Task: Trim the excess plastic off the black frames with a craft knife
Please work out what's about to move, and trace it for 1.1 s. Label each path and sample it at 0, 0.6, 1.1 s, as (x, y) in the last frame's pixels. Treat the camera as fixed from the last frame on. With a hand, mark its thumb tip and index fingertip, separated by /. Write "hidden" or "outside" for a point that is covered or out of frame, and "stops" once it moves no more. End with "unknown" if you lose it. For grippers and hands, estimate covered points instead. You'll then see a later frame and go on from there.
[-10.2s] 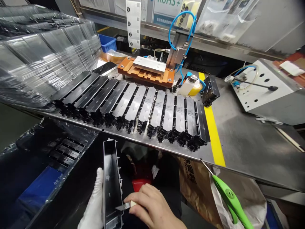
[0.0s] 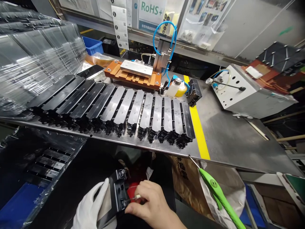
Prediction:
black plastic frame: (112, 198) (111, 195) (87, 201)
metal craft knife: (136, 198) (145, 173) (132, 195)
left hand: (106, 204)/(105, 180) (101, 200)/(109, 179) (90, 191)/(110, 173)
right hand: (123, 210)/(139, 206) (136, 176)/(140, 184) (129, 192)/(127, 202)

